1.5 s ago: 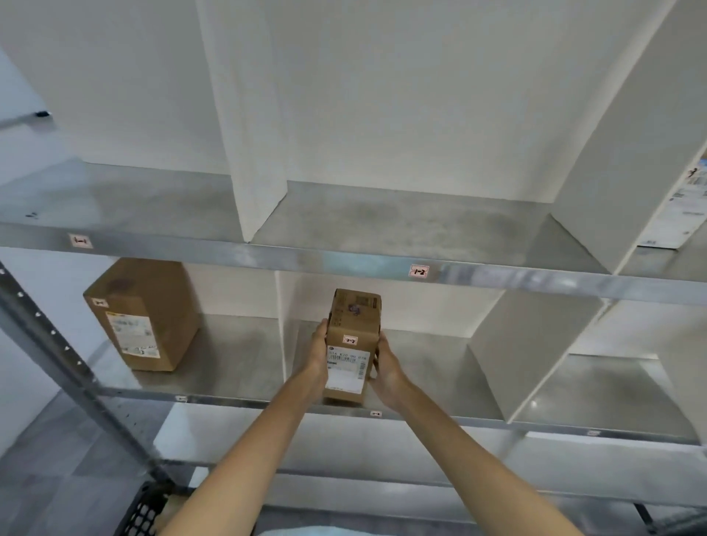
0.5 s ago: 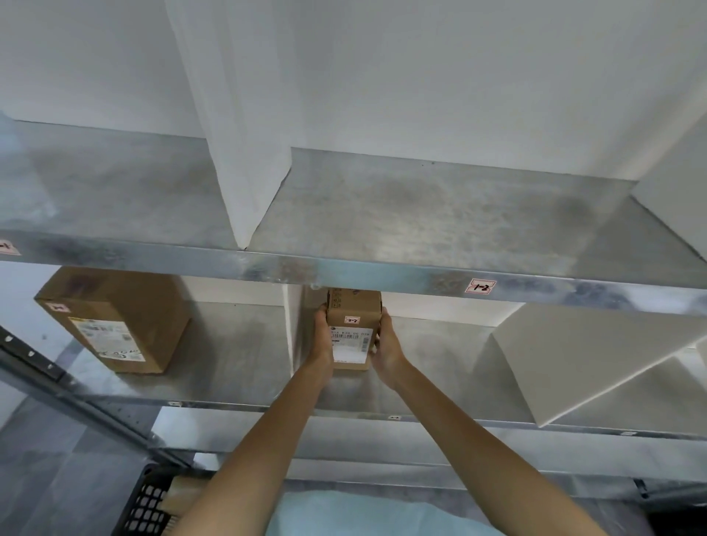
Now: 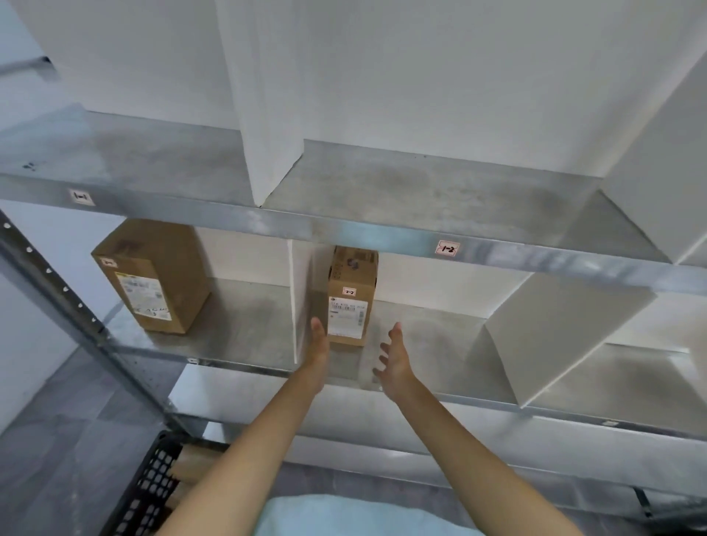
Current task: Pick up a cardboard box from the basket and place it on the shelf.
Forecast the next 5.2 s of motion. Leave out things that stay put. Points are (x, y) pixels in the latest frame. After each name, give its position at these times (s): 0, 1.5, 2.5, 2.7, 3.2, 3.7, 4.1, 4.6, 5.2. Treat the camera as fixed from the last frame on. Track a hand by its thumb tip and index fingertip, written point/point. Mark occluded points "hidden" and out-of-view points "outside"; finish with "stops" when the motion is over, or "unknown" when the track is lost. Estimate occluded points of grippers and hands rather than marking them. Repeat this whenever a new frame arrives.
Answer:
small clear-taped cardboard box: hidden (98, 504) (198, 462) (196, 470) (82, 469) (10, 464) (222, 445) (418, 455) (674, 519)
left hand: (314, 314)/(325, 325) outside (180, 479)/(171, 463) (174, 482)/(175, 483) (34, 490)/(42, 495) outside (142, 497)/(154, 420) (418, 521)/(364, 445) outside/(600, 447)
right hand: (396, 321)/(386, 332) (138, 494)/(134, 508) (210, 461)/(215, 465) (213, 455)/(218, 462) (116, 441)/(118, 443) (71, 382)/(67, 406) (279, 399)/(282, 394) (467, 447)/(452, 399) outside

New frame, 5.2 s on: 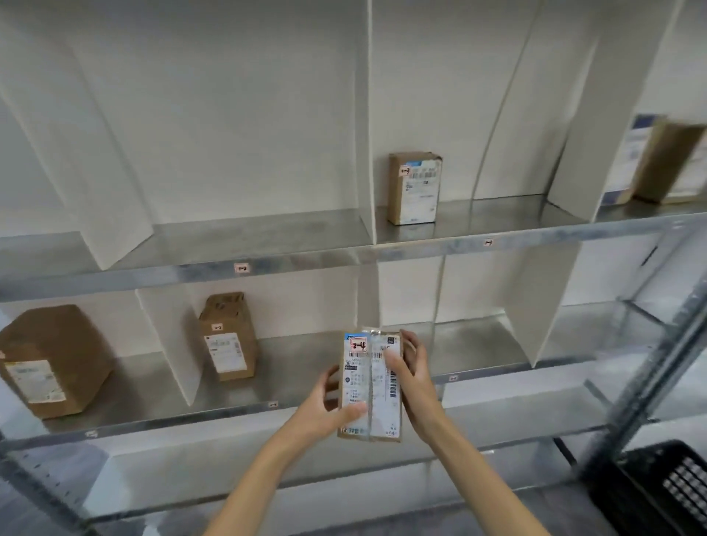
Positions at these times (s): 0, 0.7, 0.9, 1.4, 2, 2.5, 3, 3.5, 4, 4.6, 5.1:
small clear-taped cardboard box: (371, 385) (599, 368) (616, 356) (634, 353) (629, 326) (582, 323) (554, 324) (540, 331) (525, 326) (524, 324) (519, 322)
left hand: (371, 404)/(345, 363) (576, 334)/(580, 332) (586, 325)/(596, 320) (618, 321)/(634, 313) (675, 274)/(657, 302) (598, 302)/(608, 302) (581, 301)/(576, 305) (567, 304)/(557, 306) (551, 300)/(543, 301) (557, 298)/(545, 297) (573, 276)/(555, 269)
right hand: (382, 354)/(394, 332) (636, 335)/(640, 328) (649, 322)/(653, 319) (664, 331)/(670, 327) (680, 299)/(665, 298) (630, 300)/(626, 299) (604, 308)/(591, 300) (588, 309)/(579, 302) (574, 301)/(565, 295) (574, 301)/(565, 294) (599, 277)/(591, 268)

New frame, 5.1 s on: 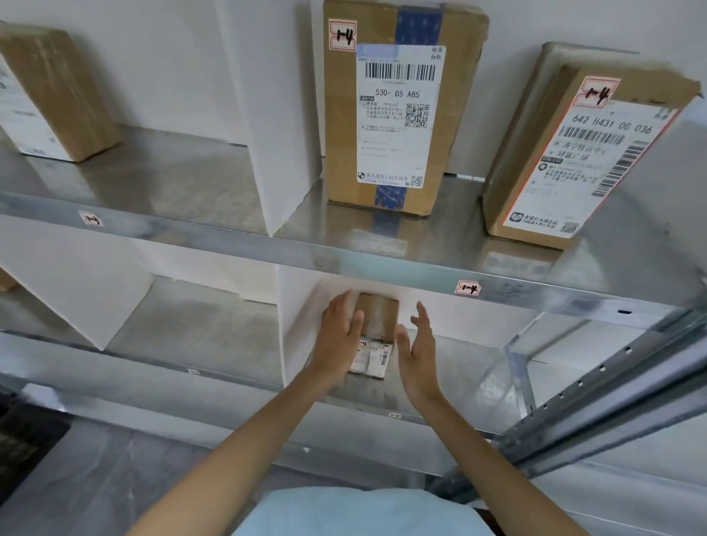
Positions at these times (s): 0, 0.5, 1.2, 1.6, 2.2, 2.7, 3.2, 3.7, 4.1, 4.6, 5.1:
left hand: (359, 309)/(353, 287) (302, 337)/(323, 334) outside outside outside outside outside outside outside outside outside
right hand: (401, 325)/(416, 304) (354, 337)/(341, 326) outside outside outside outside outside outside outside outside outside

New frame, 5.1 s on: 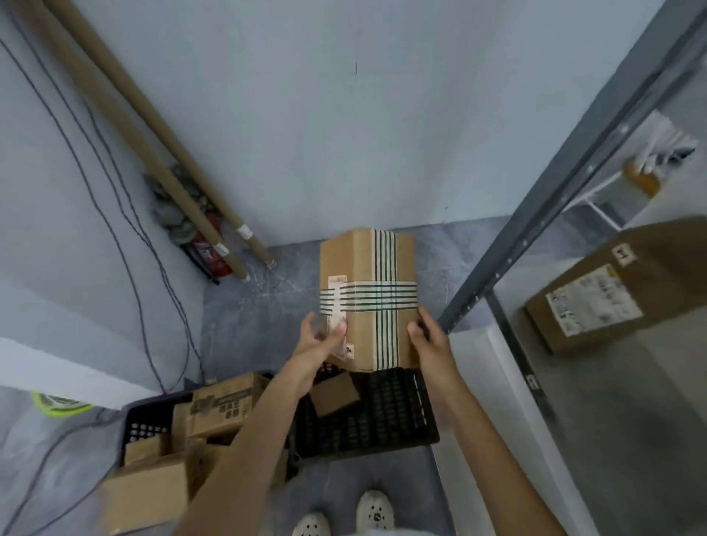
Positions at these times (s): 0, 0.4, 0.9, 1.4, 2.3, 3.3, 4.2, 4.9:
cardboard box with striped tape: (370, 300) (374, 291) outside hidden hidden hidden hidden hidden
left hand: (345, 319)/(322, 312) (363, 321)/(320, 296) (436, 465)/(443, 376) unknown
right hand: (408, 322)/(412, 303) (379, 322)/(473, 276) outside unknown

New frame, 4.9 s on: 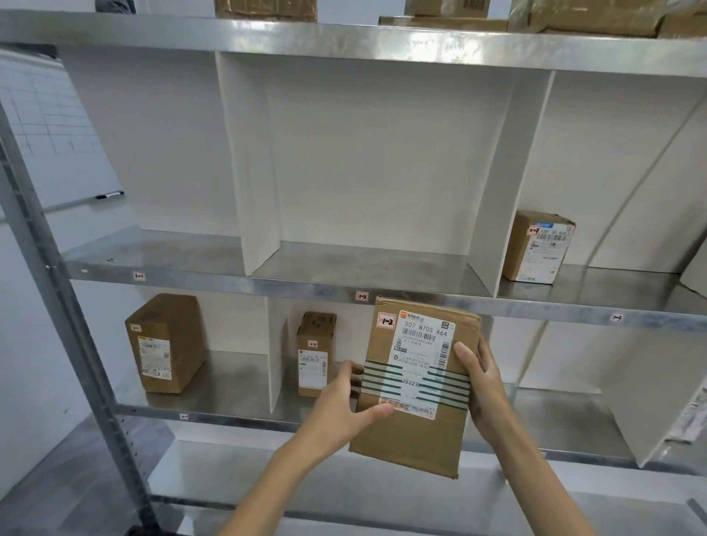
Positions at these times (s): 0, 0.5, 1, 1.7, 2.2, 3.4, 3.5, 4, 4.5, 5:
cardboard box with striped tape: (416, 385) (425, 288) (368, 211) (317, 212) (317, 211) (304, 216) stops
left hand: (395, 401)/(374, 368) (402, 314)/(374, 282) (342, 228)/(333, 208) (300, 232)/(294, 219) (300, 232)/(292, 219) (56, 435)/(94, 425) (7, 484)/(49, 473) outside outside outside
right hand: (450, 347)/(454, 324) (459, 254)/(460, 231) (381, 193)/(407, 170) (328, 236)/(353, 193) (326, 238)/(351, 199) (182, 393)/(168, 363) (151, 423)/(135, 396) (38, 522)/(18, 516) outside outside

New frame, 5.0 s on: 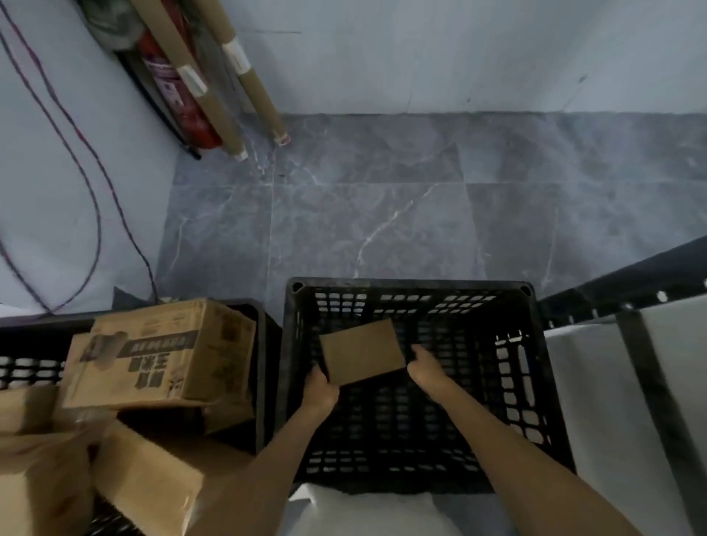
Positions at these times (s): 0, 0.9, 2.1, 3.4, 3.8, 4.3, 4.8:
plain cardboard box with white label: (362, 351) (532, 292) hidden hidden hidden hidden hidden
left hand: (335, 380)/(322, 361) (344, 133)/(369, 249) unknown
right hand: (412, 363)/(414, 345) outside unknown

